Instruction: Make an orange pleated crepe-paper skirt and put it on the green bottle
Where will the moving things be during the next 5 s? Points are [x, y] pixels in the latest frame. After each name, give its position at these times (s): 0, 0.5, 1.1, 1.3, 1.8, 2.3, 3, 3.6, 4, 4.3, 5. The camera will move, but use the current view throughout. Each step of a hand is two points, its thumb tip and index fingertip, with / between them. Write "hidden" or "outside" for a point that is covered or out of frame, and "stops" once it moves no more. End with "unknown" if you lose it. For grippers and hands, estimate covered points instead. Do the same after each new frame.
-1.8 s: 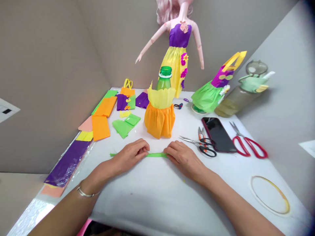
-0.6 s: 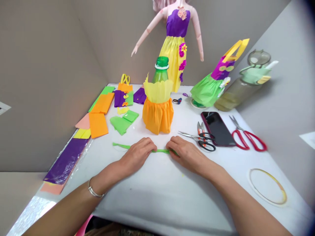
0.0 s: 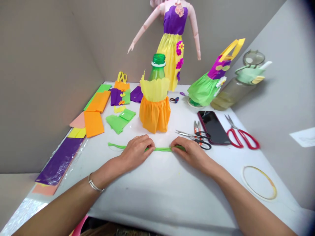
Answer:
green crepe-paper strip: [157, 149] [158, 149] [159, 149] [160, 149] [161, 150] [160, 149] [149, 149] [147, 150] [148, 149] stops
left hand: [153, 146]/[152, 151] [152, 147]/[152, 151] [153, 147]/[151, 150] [154, 146]/[152, 150] [156, 148]/[152, 150] [156, 148]/[153, 150] [158, 149]/[157, 151] [140, 141]/[139, 152] [125, 150]/[127, 152] [124, 156]/[123, 154] [122, 149]/[125, 150]
right hand: [174, 148]/[172, 150] [175, 147]/[171, 148] [175, 149]/[171, 150] [176, 148]/[172, 151] [183, 153]/[179, 154] [162, 149]/[163, 148] [163, 149]/[166, 151] [170, 147]/[170, 152] [172, 146]/[177, 152] [170, 149]/[174, 154] [172, 152]/[178, 158]

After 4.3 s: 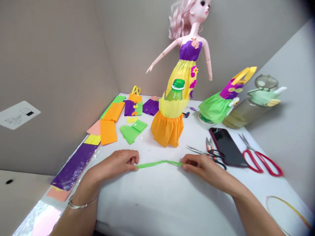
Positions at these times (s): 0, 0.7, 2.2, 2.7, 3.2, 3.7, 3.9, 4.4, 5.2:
green crepe-paper strip: [159, 163] [162, 161] [162, 168] [161, 165] [194, 166] [192, 170] [195, 175] [196, 177] [197, 177]
left hand: [135, 168]/[134, 166] [135, 160]/[137, 162] [132, 160]/[137, 158] [148, 157]/[151, 159] [148, 152]/[148, 153] [149, 153]/[149, 156] [149, 153]/[148, 155] [152, 155]/[149, 159] [153, 156]/[151, 159]
right hand: [182, 165]/[186, 171] [185, 169]/[191, 176] [189, 176]/[195, 182] [157, 158]/[155, 163] [157, 155]/[156, 159] [152, 159]/[152, 158] [153, 159]/[153, 164] [152, 160]/[152, 166] [155, 156]/[154, 162]

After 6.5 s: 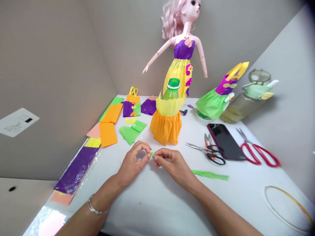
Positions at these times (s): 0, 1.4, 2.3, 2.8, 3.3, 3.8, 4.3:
green crepe-paper strip: [197, 172] [172, 162] [183, 165] [232, 106] [205, 75] [198, 80] [203, 80]
left hand: [151, 153]/[149, 155] [136, 140]/[134, 143] [171, 172]/[183, 177] [166, 114]/[163, 87] [162, 106]/[164, 94] [171, 106]/[171, 100] [170, 101]/[174, 102]
right hand: [154, 157]/[154, 163] [176, 166]/[179, 177] [190, 159]/[175, 193] [211, 112]/[205, 117] [176, 91]/[179, 93] [177, 95]/[177, 95] [181, 95]/[184, 95]

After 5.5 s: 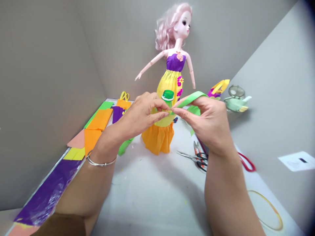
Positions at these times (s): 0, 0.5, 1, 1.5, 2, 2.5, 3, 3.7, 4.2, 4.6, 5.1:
green crepe-paper strip: [195, 96] [194, 96] [176, 163] [169, 171] [133, 177] [142, 167] [151, 172] [148, 171] [150, 173] [144, 181] [149, 175]
black-handled scissors: [195, 159] [195, 159] [195, 159] [195, 159] [196, 160] [212, 177] [196, 197] [199, 194] [202, 197] [224, 197] [224, 204]
left hand: [168, 113]/[169, 115] [170, 114]/[169, 114] [177, 185]/[169, 187] [169, 212]/[162, 206] [94, 181]/[95, 183] [168, 198]/[164, 200] [187, 194]/[185, 198] [185, 192]/[185, 196] [191, 196]/[192, 202] [180, 192]/[191, 192] [192, 181]/[190, 182]
right hand: [173, 109]/[173, 109] [172, 109]/[174, 111] [171, 205]/[167, 201] [169, 214]/[168, 209] [203, 169]/[194, 165] [221, 185]/[209, 172] [189, 207]/[190, 178] [187, 199]/[193, 179] [187, 203]/[188, 182] [212, 194]/[210, 184] [216, 208]/[212, 194]

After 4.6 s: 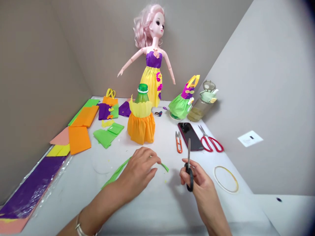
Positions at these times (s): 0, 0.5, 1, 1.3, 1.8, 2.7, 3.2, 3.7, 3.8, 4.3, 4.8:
green crepe-paper strip: [125, 164] [131, 160] [130, 164] [129, 165] [129, 165] [152, 166] [144, 163] [139, 165] [136, 165] [122, 168] [102, 165]
black-handled scissors: [188, 168] [190, 175] [182, 177] [181, 177] [184, 168] stops
left hand: [156, 169]/[164, 168] [167, 161]/[166, 162] [169, 162]/[167, 164] [169, 163]/[165, 164] [167, 162]/[164, 163] [149, 178]/[150, 170] [120, 168]/[119, 166] [110, 173]/[107, 174] [108, 170]/[105, 173] [91, 173]/[84, 177] [144, 167]/[147, 163]
right hand: [181, 168]/[183, 162] [186, 180]/[186, 171] [179, 188]/[174, 173] [179, 187]/[174, 172] [190, 175]/[184, 167] [187, 159]/[189, 165] [184, 160]/[185, 165] [177, 158]/[178, 163] [173, 159]/[175, 163] [159, 159]/[160, 165] [146, 158]/[148, 165]

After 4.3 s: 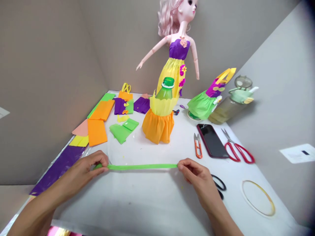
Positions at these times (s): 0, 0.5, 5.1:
green crepe-paper strip: [138, 167] [121, 166] [120, 174]
thin roll of tape: [258, 198] [258, 198] [251, 200]
left hand: [108, 167]/[101, 171] [162, 171]/[165, 166] unknown
right hand: [178, 164]/[179, 170] [164, 162]/[166, 168] [257, 190]/[257, 194]

